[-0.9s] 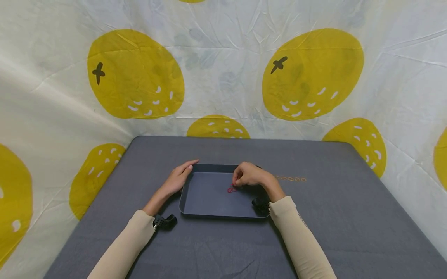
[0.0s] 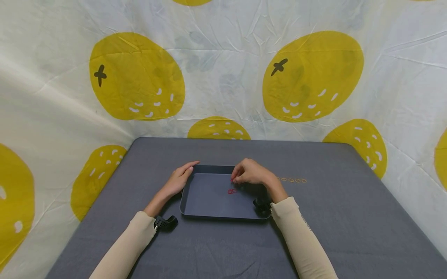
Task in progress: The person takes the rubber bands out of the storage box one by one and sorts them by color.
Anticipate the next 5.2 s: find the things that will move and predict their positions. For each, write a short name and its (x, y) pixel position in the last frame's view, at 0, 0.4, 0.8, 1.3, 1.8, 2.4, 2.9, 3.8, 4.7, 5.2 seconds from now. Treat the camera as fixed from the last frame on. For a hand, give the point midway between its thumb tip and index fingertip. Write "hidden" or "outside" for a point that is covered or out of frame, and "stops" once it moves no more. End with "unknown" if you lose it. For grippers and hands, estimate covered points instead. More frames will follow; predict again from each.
red rubber band: (233, 181) (233, 179) (238, 174) (248, 172) (259, 170) (276, 179) (279, 185) stops
right hand: (237, 182) (238, 178) (244, 176) (253, 173) (265, 172) (283, 180) (285, 185) (283, 186) (287, 185) (284, 180)

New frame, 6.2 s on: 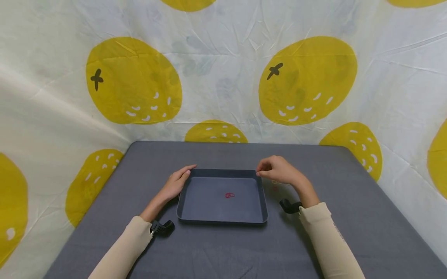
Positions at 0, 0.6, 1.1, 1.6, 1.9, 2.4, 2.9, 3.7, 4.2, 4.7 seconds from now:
right hand: (262, 176) (242, 177) (234, 189) (236, 195) (236, 197) (237, 196) (237, 195) (238, 191) (236, 189) (236, 186)

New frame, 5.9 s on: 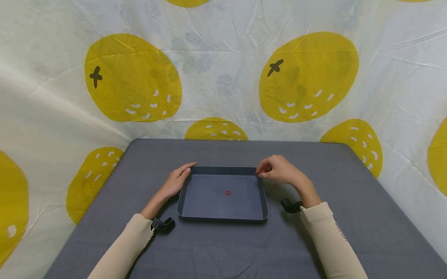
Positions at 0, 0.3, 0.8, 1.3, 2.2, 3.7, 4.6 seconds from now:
red rubber band: (257, 174) (272, 177) (282, 183) stops
right hand: (263, 176) (278, 178) (288, 184) (290, 186) (291, 186) (287, 178) (258, 173)

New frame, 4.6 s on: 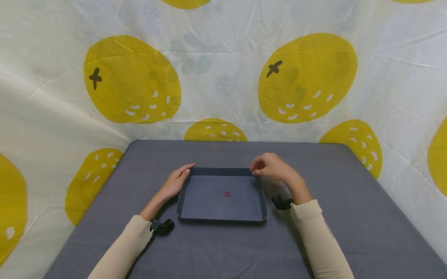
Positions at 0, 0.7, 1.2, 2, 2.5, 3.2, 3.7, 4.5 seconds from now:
red rubber band: (227, 194) (227, 194) (227, 194) (227, 193) (227, 192) (227, 190) (227, 189) (230, 183)
right hand: (257, 174) (239, 174) (234, 186) (232, 193) (232, 195) (232, 191) (232, 189) (234, 184)

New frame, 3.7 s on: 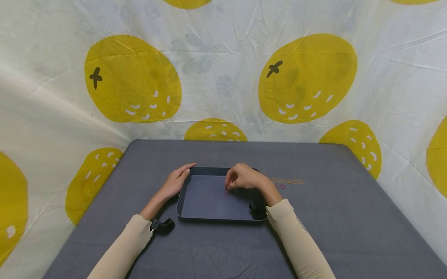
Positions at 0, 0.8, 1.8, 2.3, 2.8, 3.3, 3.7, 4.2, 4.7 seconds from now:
red rubber band: (227, 188) (231, 183) (253, 173) (274, 175) (286, 180) (290, 185) stops
right hand: (232, 188) (234, 184) (258, 175) (281, 177) (293, 182) (297, 186) stops

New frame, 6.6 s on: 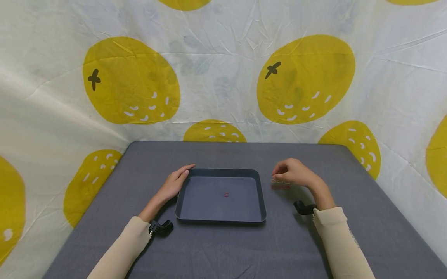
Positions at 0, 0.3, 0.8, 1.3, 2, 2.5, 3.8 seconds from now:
right hand: (278, 179) (272, 178) (263, 177) (251, 177) (234, 185) (232, 191) (232, 196)

